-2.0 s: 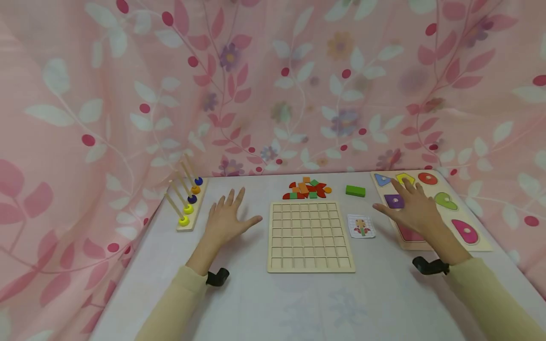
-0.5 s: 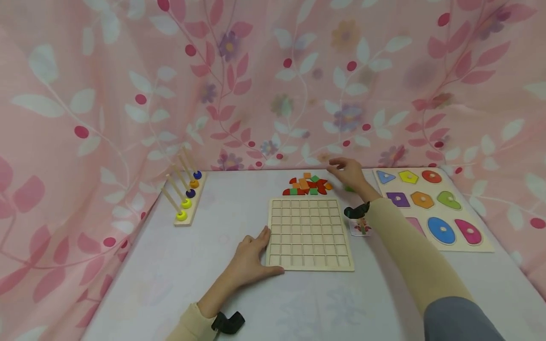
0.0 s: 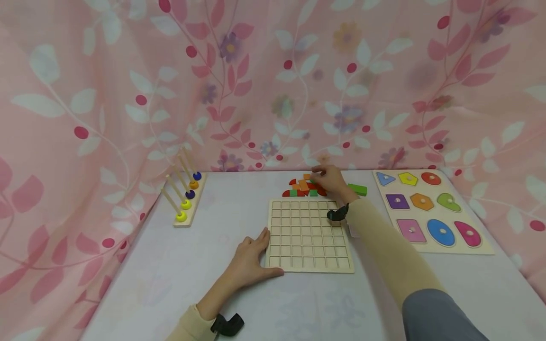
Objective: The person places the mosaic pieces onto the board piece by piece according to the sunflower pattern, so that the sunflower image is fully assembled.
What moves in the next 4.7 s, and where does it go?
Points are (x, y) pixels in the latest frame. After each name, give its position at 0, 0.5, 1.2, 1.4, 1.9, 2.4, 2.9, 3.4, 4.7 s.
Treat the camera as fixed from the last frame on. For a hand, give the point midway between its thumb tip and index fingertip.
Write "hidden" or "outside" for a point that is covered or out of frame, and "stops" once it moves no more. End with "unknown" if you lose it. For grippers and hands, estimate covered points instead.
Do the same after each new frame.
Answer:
orange square tile: (307, 176) (307, 176) (308, 173) (307, 171) (306, 185) (306, 203) (306, 212) stops
right hand: (310, 174) (307, 176) (306, 173) (305, 172) (306, 186) (307, 205) (306, 212) (305, 214) (312, 194)

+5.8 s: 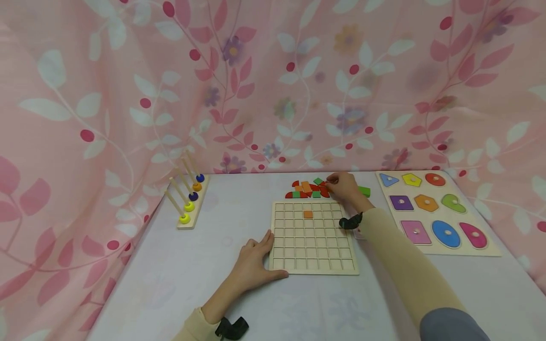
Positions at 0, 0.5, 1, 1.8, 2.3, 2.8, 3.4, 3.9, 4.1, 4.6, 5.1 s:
red triangle tile: (325, 184) (325, 183) (324, 183) (303, 199) (301, 208) (298, 214) stops
right hand: (325, 182) (325, 183) (323, 182) (299, 202) (298, 210) (296, 214) (297, 214) (297, 215) (297, 216) (297, 216) (305, 214)

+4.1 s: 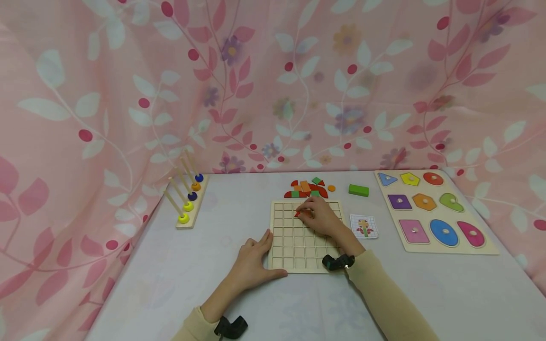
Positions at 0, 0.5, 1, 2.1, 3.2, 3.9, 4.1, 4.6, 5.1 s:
right hand: (296, 215) (296, 216) (304, 213) (304, 210) (323, 182) (321, 183) (321, 183) (321, 183) (314, 196)

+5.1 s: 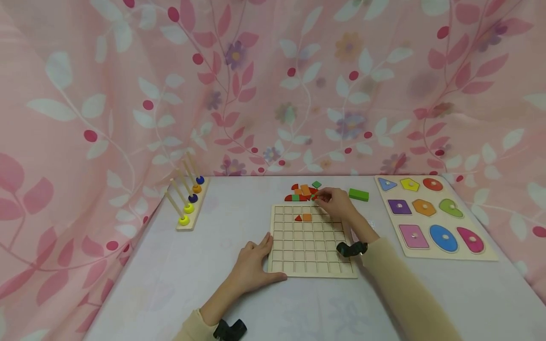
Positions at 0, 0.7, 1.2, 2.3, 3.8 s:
red triangle tile: (315, 197) (318, 215) stops
right hand: (315, 199) (315, 217) (316, 219) (317, 214) (298, 219)

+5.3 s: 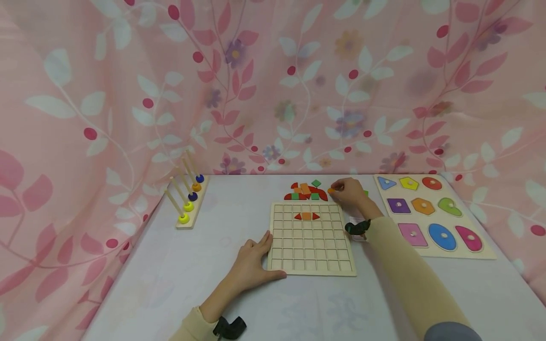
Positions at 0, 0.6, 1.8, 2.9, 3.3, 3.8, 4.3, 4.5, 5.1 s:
orange round tile: (331, 191) (331, 190) (309, 223) stops
right hand: (330, 190) (329, 190) (307, 226) (306, 227) (306, 226) (305, 204) (300, 189) stops

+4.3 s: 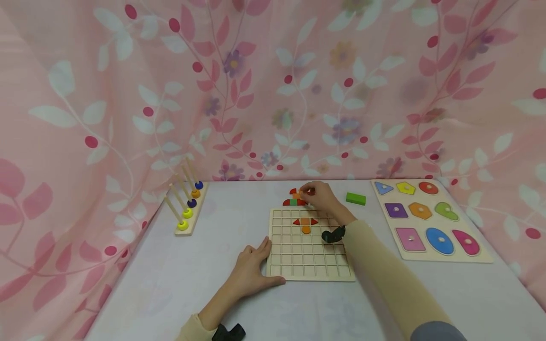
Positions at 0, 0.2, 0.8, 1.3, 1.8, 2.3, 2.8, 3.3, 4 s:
orange square tile: (300, 194) (300, 194) (297, 195) (296, 195) (295, 191) (298, 203) (296, 226) stops
right hand: (298, 194) (295, 195) (295, 195) (294, 195) (294, 192) (297, 205) (296, 228) stops

